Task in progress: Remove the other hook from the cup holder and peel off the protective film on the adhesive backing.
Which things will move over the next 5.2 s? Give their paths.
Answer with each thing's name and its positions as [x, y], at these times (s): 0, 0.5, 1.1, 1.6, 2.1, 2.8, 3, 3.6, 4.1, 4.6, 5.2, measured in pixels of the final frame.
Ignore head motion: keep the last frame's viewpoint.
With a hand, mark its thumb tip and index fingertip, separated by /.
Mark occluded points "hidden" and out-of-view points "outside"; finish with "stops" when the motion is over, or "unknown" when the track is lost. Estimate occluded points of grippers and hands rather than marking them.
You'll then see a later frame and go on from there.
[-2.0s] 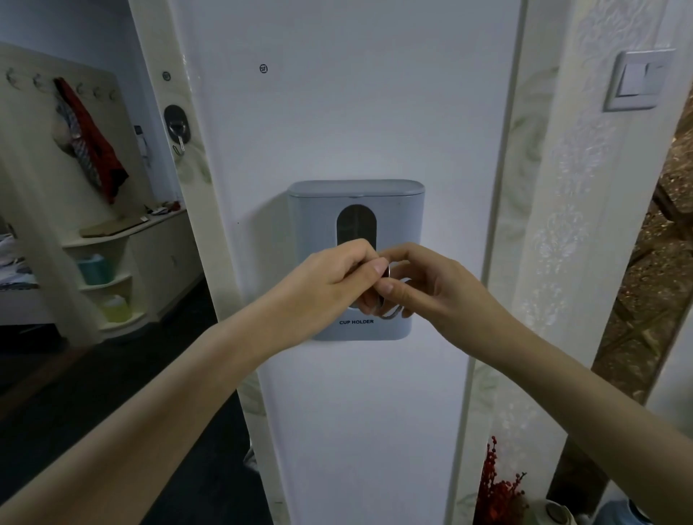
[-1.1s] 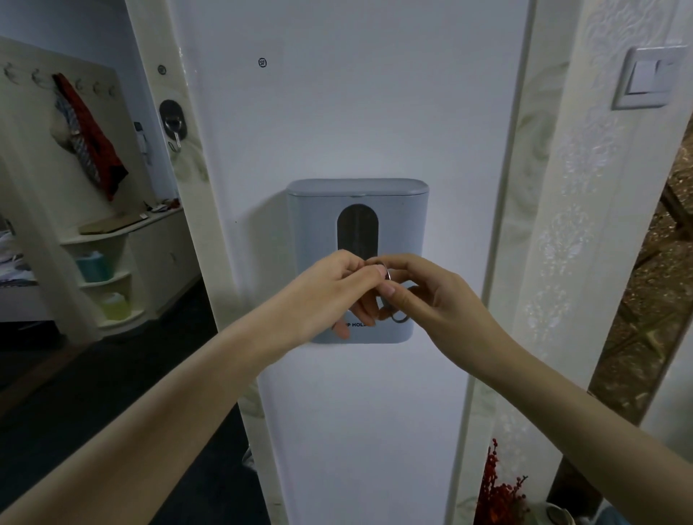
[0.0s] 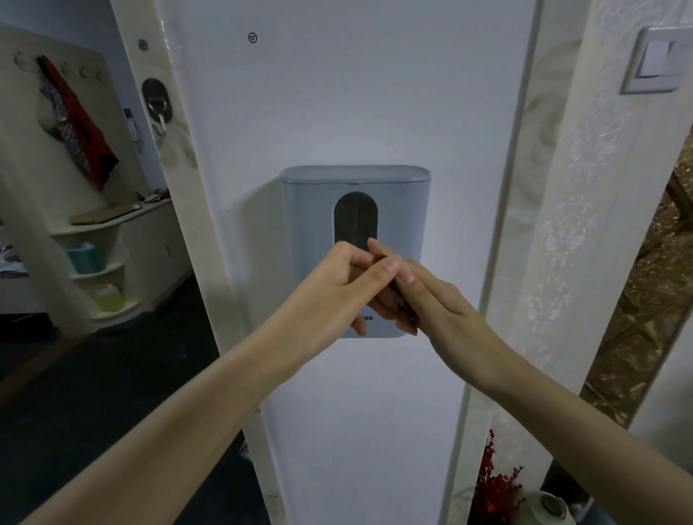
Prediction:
left hand: [396, 257]/[396, 270] [395, 263]/[392, 271] [395, 270]/[392, 275] [390, 266]/[392, 276] [393, 269]/[396, 281] [394, 260]/[398, 282] [392, 265]/[397, 301] [393, 270]/[394, 307] [400, 274]/[399, 315] [391, 277]/[392, 317] [369, 294]/[375, 329]
right hand: [398, 267]/[364, 235] [398, 268]/[364, 239] [398, 269]/[362, 241] [395, 272]/[360, 246] [399, 272]/[364, 245] [399, 265]/[363, 239] [398, 268]/[357, 244] [404, 268]/[359, 249] [401, 272]/[359, 251] [394, 275]/[355, 258] [391, 275]/[353, 276]

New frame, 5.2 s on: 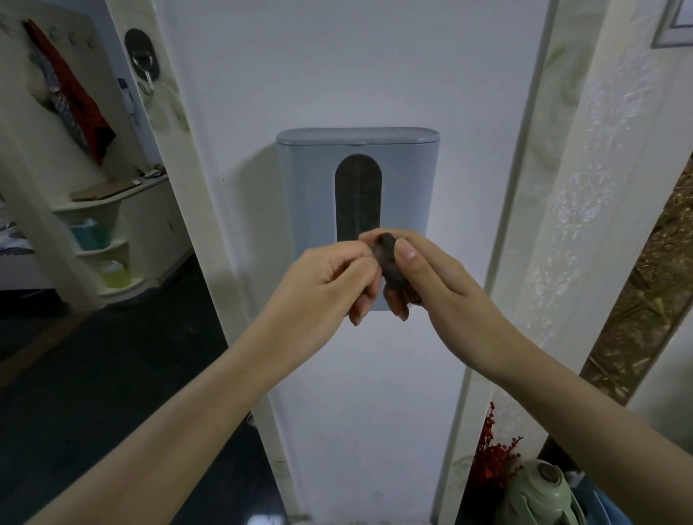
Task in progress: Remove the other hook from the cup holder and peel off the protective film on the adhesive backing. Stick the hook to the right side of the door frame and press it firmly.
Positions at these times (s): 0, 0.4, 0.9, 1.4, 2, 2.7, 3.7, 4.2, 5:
metal adhesive hook: [389, 261] [389, 268] [368, 310] [314, 431] [291, 520] outside outside outside [334, 434]
clear protective film: hidden [356, 274] [319, 338] [261, 500] hidden hidden outside hidden hidden
left hand: [372, 262]/[378, 298] [347, 282]/[352, 314] [313, 331]/[316, 361] [261, 467]/[261, 492] outside outside outside outside [335, 433]/[337, 423]
right hand: [396, 240]/[355, 243] [397, 243]/[363, 245] [373, 287]/[346, 292] [309, 410]/[293, 419] [286, 500]/[281, 510] outside outside outside [337, 420]/[323, 415]

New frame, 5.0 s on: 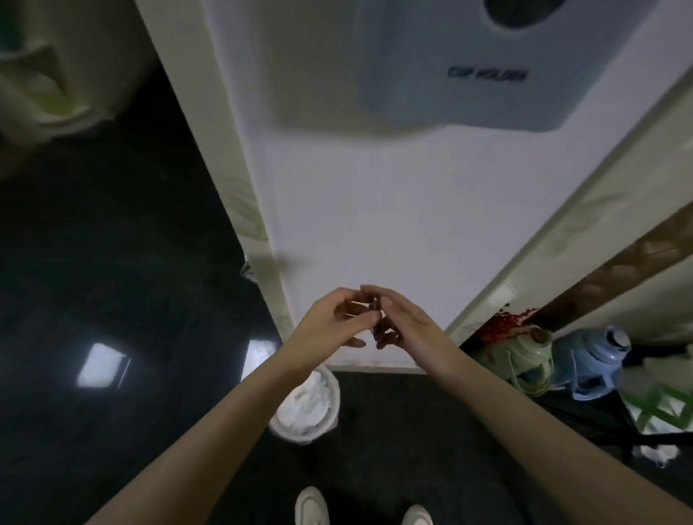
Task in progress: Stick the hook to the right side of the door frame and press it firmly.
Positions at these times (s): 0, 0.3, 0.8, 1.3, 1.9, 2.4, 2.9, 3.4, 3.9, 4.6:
metal adhesive hook: [376, 311] [469, 279] outside hidden hidden hidden hidden hidden hidden hidden
left hand: [378, 310]/[377, 297] [475, 280]/[477, 263] outside unknown
right hand: [382, 295]/[360, 287] [478, 277]/[455, 246] outside unknown

